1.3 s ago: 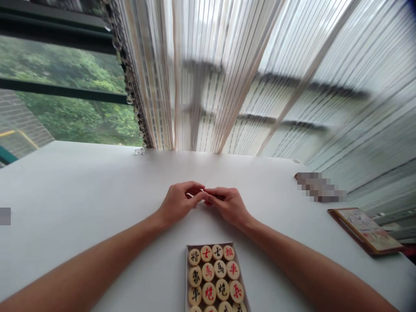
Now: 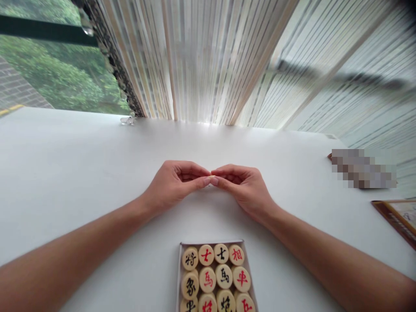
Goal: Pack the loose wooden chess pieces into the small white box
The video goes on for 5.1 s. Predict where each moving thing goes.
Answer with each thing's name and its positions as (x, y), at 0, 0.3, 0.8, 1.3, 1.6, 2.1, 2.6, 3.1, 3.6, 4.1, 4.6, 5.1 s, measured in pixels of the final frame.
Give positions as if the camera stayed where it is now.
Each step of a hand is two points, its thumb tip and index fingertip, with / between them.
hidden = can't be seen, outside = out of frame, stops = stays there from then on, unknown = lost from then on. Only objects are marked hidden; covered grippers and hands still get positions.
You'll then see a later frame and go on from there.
round wooden chess piece with red character: (211, 179) (211, 177) (211, 174) (211, 174) (211, 177) (212, 176) (212, 175) (212, 176) (213, 187) (213, 181) (214, 186) (212, 183)
left hand: (214, 185)/(212, 178) (214, 182)/(213, 175) (213, 178)/(212, 170) (213, 175)/(213, 169) (216, 184)/(215, 174) (215, 180)/(214, 174) (215, 178)/(215, 174) (217, 186)/(215, 171) (217, 195)/(218, 184) (217, 192)/(215, 178) (218, 196)/(215, 186) (218, 193)/(216, 184)
right hand: (209, 188)/(212, 176) (211, 182)/(211, 174) (214, 180)/(211, 170) (212, 180)/(209, 170) (209, 186)/(208, 173) (211, 182)/(211, 173) (215, 177)/(211, 170) (209, 186)/(206, 171) (205, 196)/(212, 187) (209, 191)/(209, 183) (206, 196)/(212, 190) (208, 190)/(209, 193)

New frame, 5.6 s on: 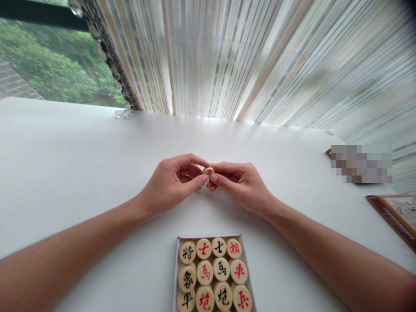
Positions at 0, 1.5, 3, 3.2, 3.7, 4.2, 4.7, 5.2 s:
round wooden chess piece with red character: (209, 172) (211, 172) (214, 177) (215, 178) (213, 175) (212, 170) (209, 173) (207, 184)
left hand: (212, 180)/(211, 169) (213, 181)/(215, 167) (212, 182)/(217, 173) (212, 182)/(218, 174) (214, 182)/(217, 174) (213, 178)/(215, 166) (209, 177)/(208, 171) (204, 183)/(209, 183)
right hand: (208, 182)/(201, 173) (210, 168)/(211, 187) (212, 172)/(219, 191) (209, 180)/(220, 194) (211, 170)/(219, 193) (211, 171)/(215, 186) (208, 180)/(204, 170) (203, 198)/(208, 181)

